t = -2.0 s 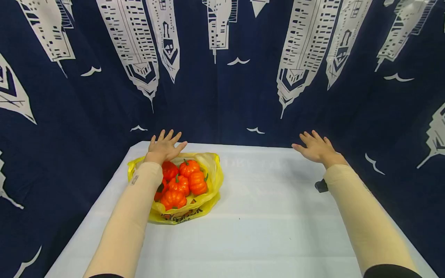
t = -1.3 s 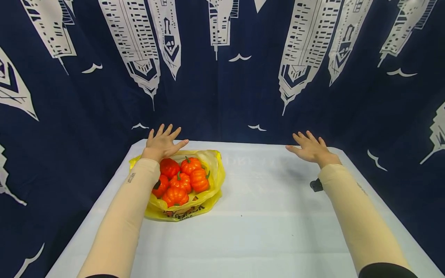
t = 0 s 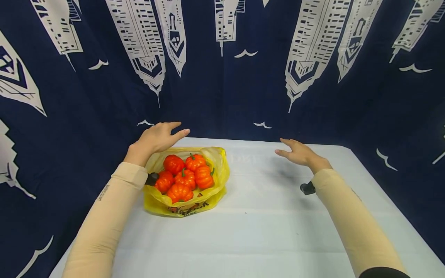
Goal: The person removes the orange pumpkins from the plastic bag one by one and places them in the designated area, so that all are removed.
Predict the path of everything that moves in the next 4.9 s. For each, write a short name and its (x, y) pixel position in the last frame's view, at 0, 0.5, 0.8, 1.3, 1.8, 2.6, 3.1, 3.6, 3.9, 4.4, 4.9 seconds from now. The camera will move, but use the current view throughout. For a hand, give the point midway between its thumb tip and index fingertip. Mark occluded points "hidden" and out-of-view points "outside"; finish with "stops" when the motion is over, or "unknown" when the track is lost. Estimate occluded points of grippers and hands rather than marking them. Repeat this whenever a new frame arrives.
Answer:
left hand: (189, 127) (176, 133) (163, 139) (146, 147) (143, 158) (147, 167) stops
right hand: (283, 144) (275, 145) (272, 147) (267, 150) (260, 153) (250, 155) (237, 160) (221, 165) (216, 165) stops

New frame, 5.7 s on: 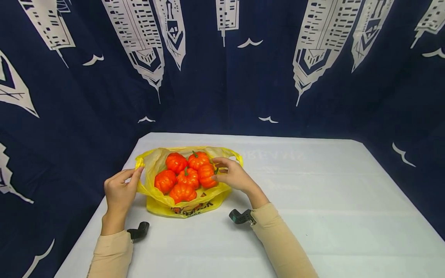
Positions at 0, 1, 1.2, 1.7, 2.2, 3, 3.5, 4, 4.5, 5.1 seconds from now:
small orange pumpkin: (208, 176) (210, 176) (210, 176) (211, 175) (211, 175) (212, 175) (211, 170) (214, 164) (220, 159) (231, 153)
right hand: (217, 169) (218, 171) (218, 172) (217, 172) (217, 174) (216, 175) (216, 168) (218, 163) (225, 158) (236, 151)

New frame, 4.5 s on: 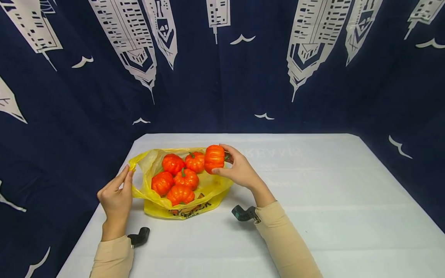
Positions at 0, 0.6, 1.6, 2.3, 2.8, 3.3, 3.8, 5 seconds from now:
small orange pumpkin: (215, 158) (226, 152) (247, 144) (256, 144) (257, 145) (260, 144) (258, 148) (256, 157)
right hand: (220, 157) (232, 150) (252, 141) (261, 138) (263, 142) (265, 142) (263, 146) (260, 155)

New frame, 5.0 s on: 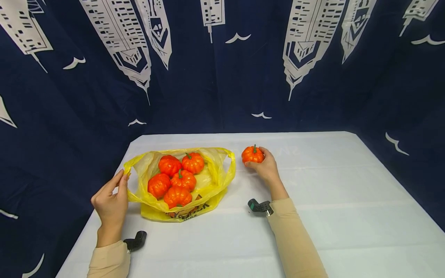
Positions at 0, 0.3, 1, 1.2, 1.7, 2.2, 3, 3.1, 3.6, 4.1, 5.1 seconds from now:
right hand: (258, 155) (258, 157) (258, 158) (257, 158) (256, 159) (257, 159) (260, 145) (259, 143) (247, 141) (231, 147) (195, 179)

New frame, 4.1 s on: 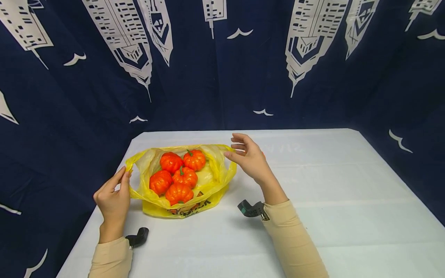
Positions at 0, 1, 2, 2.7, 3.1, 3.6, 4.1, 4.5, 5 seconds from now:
right hand: (233, 144) (196, 176) (191, 187) (190, 192) (189, 193) (189, 193) (189, 192) (189, 189) (192, 183)

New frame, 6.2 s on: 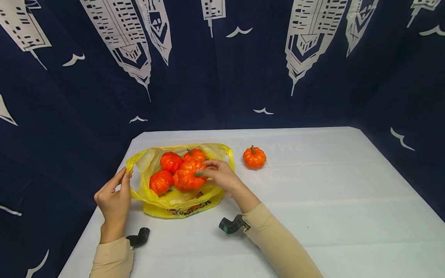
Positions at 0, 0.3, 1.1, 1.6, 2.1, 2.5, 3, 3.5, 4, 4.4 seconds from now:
small orange pumpkin: (192, 175) (194, 171) (205, 162) (213, 156) (220, 153) (224, 150) (233, 147) (242, 145) (251, 145) (257, 144)
right hand: (205, 168) (207, 163) (216, 153) (225, 150) (231, 146) (236, 145) (245, 141) (255, 139) (264, 138) (269, 138)

